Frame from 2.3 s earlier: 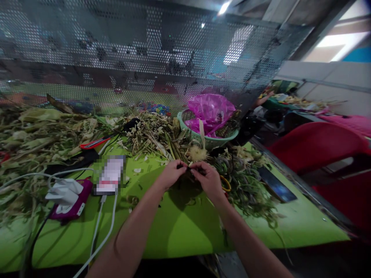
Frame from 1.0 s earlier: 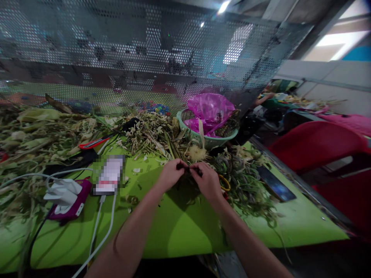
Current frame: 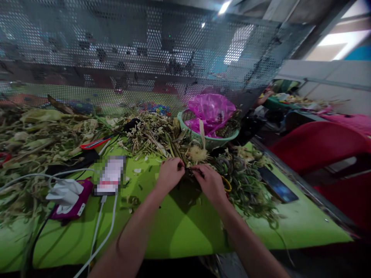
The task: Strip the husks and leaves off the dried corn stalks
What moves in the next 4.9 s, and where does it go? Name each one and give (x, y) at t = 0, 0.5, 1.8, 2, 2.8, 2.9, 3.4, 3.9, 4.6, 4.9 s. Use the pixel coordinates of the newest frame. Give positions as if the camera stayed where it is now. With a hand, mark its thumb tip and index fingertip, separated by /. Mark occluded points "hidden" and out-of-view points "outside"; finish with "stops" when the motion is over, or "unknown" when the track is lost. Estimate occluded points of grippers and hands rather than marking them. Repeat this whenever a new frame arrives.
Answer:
dried corn stalk piece with husk: (188, 171) (188, 169) (188, 169) (190, 167) (195, 169) (195, 169) (193, 168) (185, 168) (181, 166) (178, 162)
red and yellow handled scissors: (227, 185) (227, 185) (227, 185) (227, 185) (227, 185) (227, 185) (227, 185) (227, 185) (211, 184) (212, 186)
left hand: (182, 168)/(183, 168) (180, 167)/(182, 167) (183, 163)/(183, 166) (184, 162)/(184, 164) (192, 172)/(192, 169) (192, 172)/(193, 170) (191, 168)/(190, 168) (179, 157)/(176, 156) (176, 155)/(174, 154) (174, 154)/(173, 153)
right hand: (195, 170)/(191, 169) (196, 168)/(199, 173) (195, 169)/(197, 174) (198, 168)/(201, 170) (198, 167)/(197, 166) (198, 167)/(197, 166) (195, 169)/(194, 166) (195, 176)/(193, 175) (225, 194)/(214, 176) (232, 199)/(215, 181)

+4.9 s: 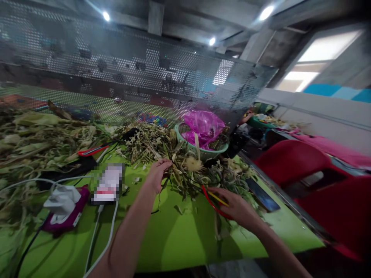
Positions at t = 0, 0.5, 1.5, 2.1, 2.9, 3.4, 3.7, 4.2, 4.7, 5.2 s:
dried corn stalk piece with husk: (177, 171) (176, 169) (177, 169) (177, 170) (180, 170) (177, 168) (181, 171) (183, 175) (188, 176) (187, 175)
red and yellow handled scissors: (209, 194) (210, 190) (199, 188) (198, 186) (199, 186) (205, 181) (206, 172) (195, 163) (200, 165) (199, 166)
left hand: (173, 163)/(171, 162) (171, 163)/(171, 162) (175, 163)/(173, 163) (176, 166)/(175, 165) (178, 169)/(176, 168) (174, 163)/(174, 162) (179, 165)/(179, 165) (183, 171)/(182, 169) (189, 177)/(186, 171) (188, 174)/(184, 172)
right hand: (225, 207)/(209, 190) (219, 208)/(208, 184) (202, 202)/(195, 182) (198, 198)/(196, 177) (200, 191)/(197, 177) (201, 190)/(200, 176) (199, 179)/(200, 164) (186, 165)/(192, 155) (192, 167)/(198, 158) (190, 167)/(192, 160)

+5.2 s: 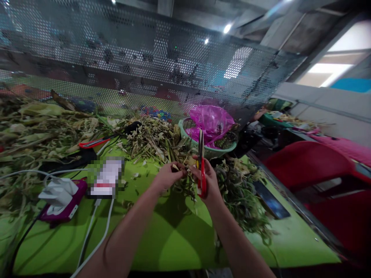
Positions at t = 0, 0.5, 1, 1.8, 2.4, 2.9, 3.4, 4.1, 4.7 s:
dried corn stalk piece with husk: (188, 175) (178, 164) (181, 167) (184, 172) (188, 172) (190, 170) (187, 169) stops
red and yellow handled scissors: (202, 165) (202, 178) (200, 182) (205, 174) (206, 170) (213, 174) (209, 178) (213, 193) (215, 195)
left hand: (190, 173)/(185, 171) (178, 160)/(174, 159) (183, 164)/(180, 163) (178, 171)/(182, 165) (183, 166)/(181, 155) (183, 168)/(182, 159) (184, 162)/(180, 163) (184, 168)/(182, 168) (184, 170)/(183, 169)
right hand: (191, 166)/(195, 158) (195, 185)/(193, 172) (192, 185)/(188, 178) (195, 179)/(195, 172) (193, 175)/(199, 165) (202, 169)/(208, 162) (196, 178)/(200, 169) (207, 197)/(203, 187) (207, 201)/(205, 197)

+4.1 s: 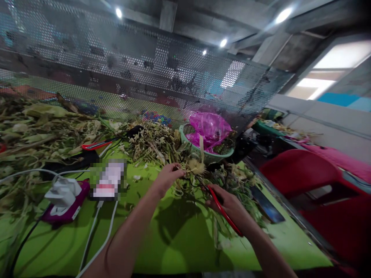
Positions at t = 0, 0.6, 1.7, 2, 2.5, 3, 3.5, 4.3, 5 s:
red and yellow handled scissors: (213, 196) (215, 198) (202, 195) stops
right hand: (207, 200)/(203, 191) (207, 204)/(205, 201) (185, 170)/(185, 171) (189, 164)/(189, 165) (194, 165)/(195, 163) (189, 169)/(192, 170) (193, 169)/(192, 170) (192, 167)/(191, 165) (187, 169)/(190, 171)

